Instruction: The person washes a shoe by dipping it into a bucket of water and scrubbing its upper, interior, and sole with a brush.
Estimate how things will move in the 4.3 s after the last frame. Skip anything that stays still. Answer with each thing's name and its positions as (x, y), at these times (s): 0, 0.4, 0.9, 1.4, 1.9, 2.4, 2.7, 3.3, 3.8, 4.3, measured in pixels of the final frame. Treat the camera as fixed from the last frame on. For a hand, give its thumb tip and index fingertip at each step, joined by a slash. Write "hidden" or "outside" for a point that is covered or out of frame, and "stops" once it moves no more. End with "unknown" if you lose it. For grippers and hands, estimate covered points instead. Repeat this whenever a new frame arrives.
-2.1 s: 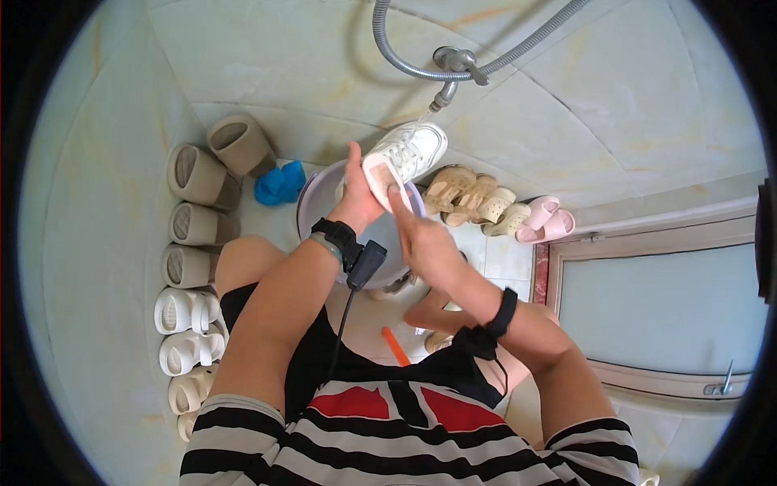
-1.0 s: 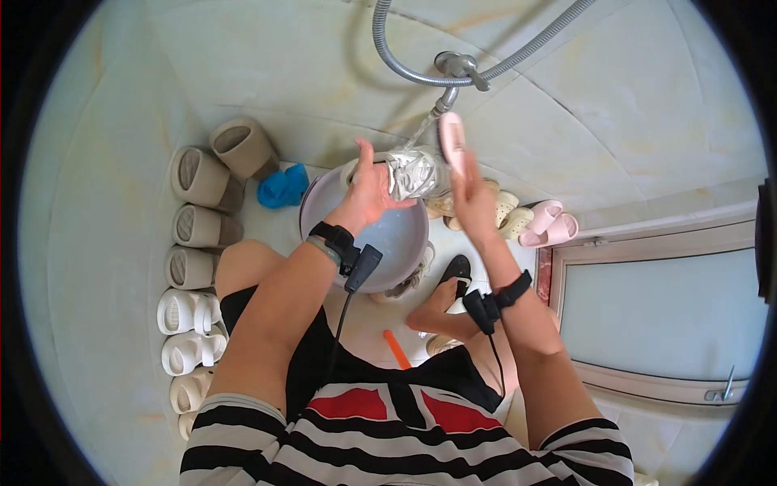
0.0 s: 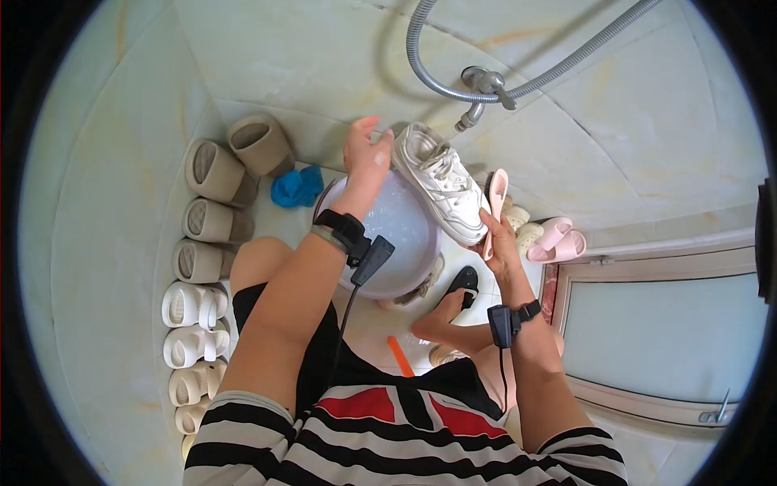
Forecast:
white sneaker: (442, 185) (444, 193) (445, 200) (453, 195) (445, 197) (419, 179) (440, 201) (430, 196) (424, 208) (417, 180)
pink scrub brush: (495, 207) (504, 200) (510, 189) (520, 163) (506, 211) (420, 241) (484, 157) (412, 87) (499, 222) (480, 250)
left hand: (402, 130)/(381, 120) (413, 151)/(403, 136) (399, 161)/(387, 149) (408, 169)/(405, 159) (387, 149)/(419, 158) (382, 160)/(408, 163) (398, 165)/(383, 161) (410, 162)/(430, 166) (397, 162)/(428, 177) (391, 144)/(421, 150)
right hand: (483, 207)/(481, 202) (490, 212)/(494, 198) (493, 212)/(501, 190) (492, 202)/(509, 180) (481, 244)/(499, 221) (432, 267)/(433, 241) (487, 214)/(492, 179) (437, 155)/(430, 111) (479, 253)/(489, 237) (483, 289)/(491, 261)

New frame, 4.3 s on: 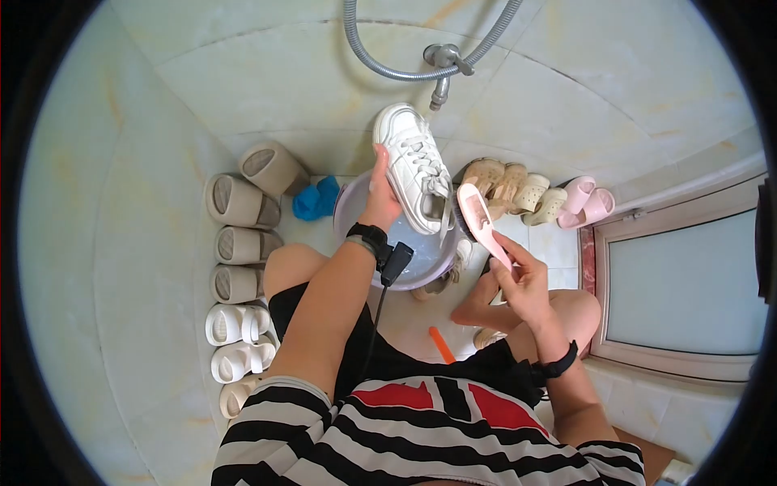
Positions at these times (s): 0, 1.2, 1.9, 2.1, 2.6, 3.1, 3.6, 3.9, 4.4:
white sneaker: (413, 168) (408, 167) (398, 156) (394, 150) (398, 153) (409, 155) (401, 144) stops
pink scrub brush: (482, 224) (448, 188) (481, 196) (467, 189) (438, 158) (470, 159) (441, 148) (448, 152) (460, 158)
left hand: (378, 140)/(411, 138) (384, 145)/(404, 142) (380, 139)/(382, 136) (382, 136)/(384, 129) (354, 141)/(399, 128) (358, 143)/(401, 123) (364, 135)/(401, 121) (386, 132)/(414, 123) (341, 120)/(377, 108)
right hand: (493, 262)/(497, 232) (473, 215)/(462, 189) (519, 221)/(511, 203) (497, 205)/(492, 190) (459, 171)/(454, 162) (504, 163)/(495, 157) (451, 150)/(441, 142) (443, 140)/(437, 138) (455, 159)/(443, 158)

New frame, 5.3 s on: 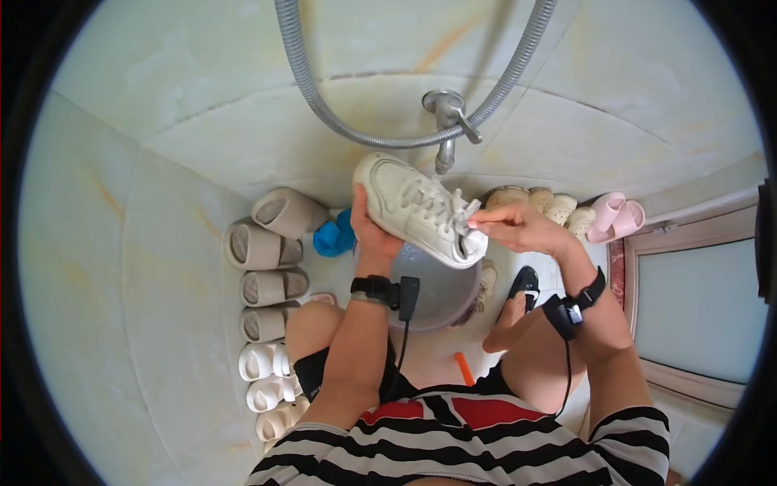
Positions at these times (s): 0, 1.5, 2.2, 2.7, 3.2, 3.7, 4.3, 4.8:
white sneaker: (420, 209) (385, 196) (370, 194) (370, 178) (368, 175) (374, 172) (371, 168) (376, 173)
pink scrub brush: (474, 224) (458, 226) (441, 216) (465, 211) (432, 211) (440, 219) (448, 223) (442, 202)
left hand: (358, 182)/(390, 162) (336, 183)/(351, 158) (349, 221)/(383, 192) (411, 219)/(401, 192) (397, 224)/(384, 198) (407, 216)/(394, 192) (407, 211)/(391, 189) (407, 209)/(392, 187)
right hand: (479, 222)/(483, 229) (479, 230)/(462, 228) (463, 213)/(457, 225) (479, 207)/(463, 205) (483, 215)/(441, 197) (464, 224)/(446, 210) (468, 239)/(446, 213) (489, 208)/(445, 194)

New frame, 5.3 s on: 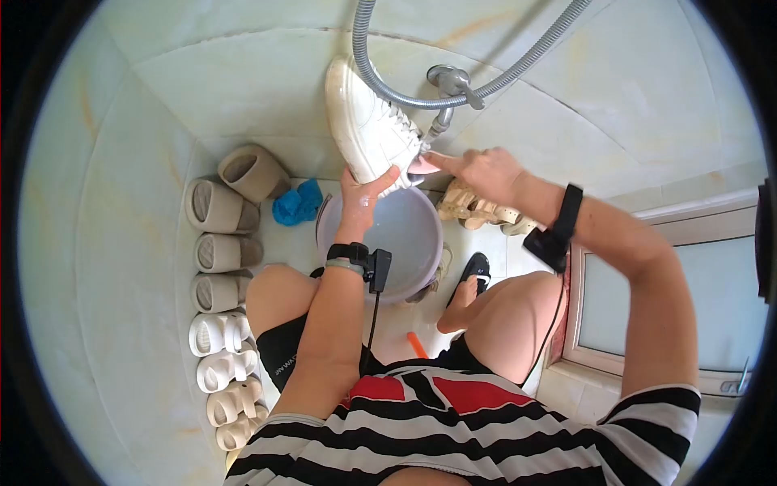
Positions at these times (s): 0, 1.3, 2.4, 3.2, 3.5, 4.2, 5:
white sneaker: (371, 128) (370, 129) (368, 141) (368, 173) (367, 190) (368, 194) (367, 136)
pink scrub brush: (424, 164) (426, 186) (433, 227) (417, 189) (394, 196) (399, 187) (462, 181)
left hand: (397, 167)/(379, 148) (393, 163)/(371, 148) (412, 167)/(391, 145) (424, 226)/(377, 189) (411, 243)/(359, 216) (417, 250)/(375, 219) (400, 158)/(385, 147)
right hand: (462, 178)/(430, 152) (440, 207)/(421, 189) (446, 241)/(444, 235) (412, 192)/(391, 199) (401, 212)/(373, 222) (396, 206)/(377, 211) (446, 203)/(444, 206)

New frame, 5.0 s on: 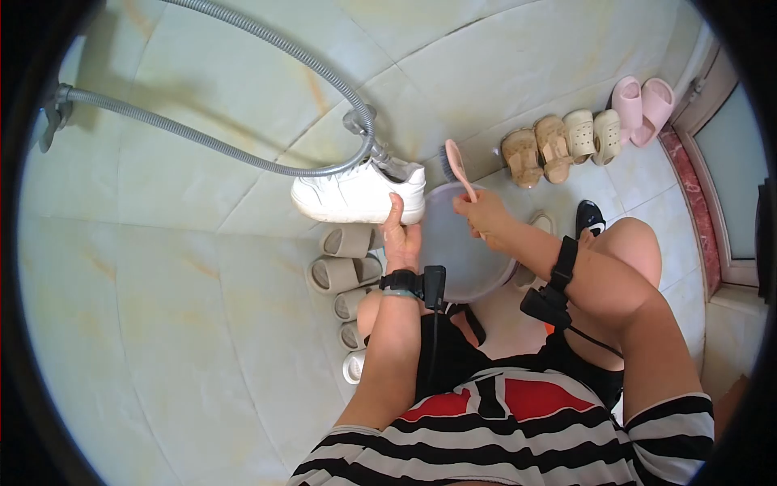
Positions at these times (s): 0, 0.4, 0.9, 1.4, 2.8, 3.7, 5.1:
white sneaker: (359, 192) (371, 191) (371, 195) (394, 232) (388, 223) (377, 200) (388, 205)
pink scrub brush: (459, 170) (456, 162) (453, 159) (433, 204) (428, 196) (451, 149) (443, 160)
left hand: (389, 192)/(389, 184) (398, 193)/(394, 183) (409, 198)/(396, 189) (446, 249)/(395, 242) (402, 248)/(396, 230) (397, 211)/(398, 192) (413, 207)/(414, 200)
right hand: (452, 200)/(459, 202) (452, 184)/(456, 190) (450, 175)/(450, 190) (437, 204)/(432, 228) (423, 212)/(425, 224) (431, 179)/(440, 180) (431, 175)/(429, 178)

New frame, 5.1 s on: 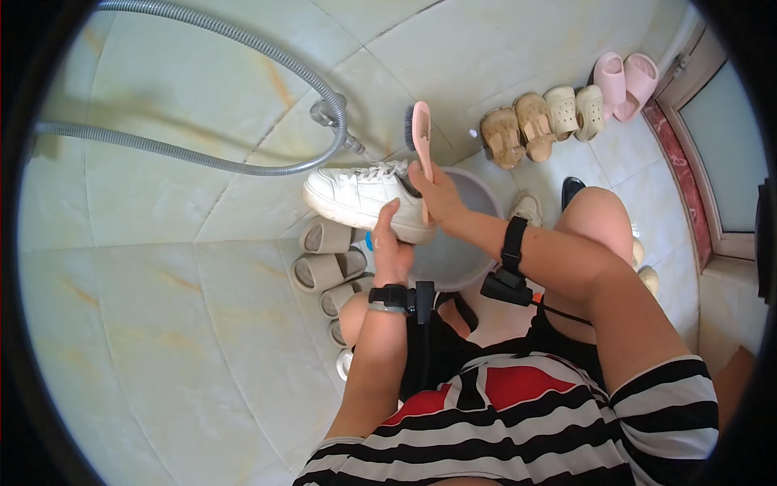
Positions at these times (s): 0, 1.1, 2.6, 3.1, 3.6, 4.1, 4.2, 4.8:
white sneaker: (367, 198) (388, 204) (431, 247) (422, 252) (414, 243) (411, 193) (412, 186) (410, 198)
pink scrub brush: (422, 146) (429, 181) (403, 175) (390, 180) (394, 172) (437, 144) (438, 140) (391, 184)
left hand: (394, 198)/(394, 190) (430, 218)/(396, 220) (426, 241)/(399, 212) (392, 223)/(382, 220) (382, 205)/(376, 201) (372, 175)/(365, 178) (372, 171)/(364, 173) (378, 167)/(372, 166)
right hand: (410, 162)/(409, 166) (423, 191)/(422, 215) (428, 216)/(433, 202) (418, 220)/(413, 200) (411, 214)/(419, 194) (459, 183)/(455, 155) (468, 179)/(459, 145) (424, 182)/(418, 170)

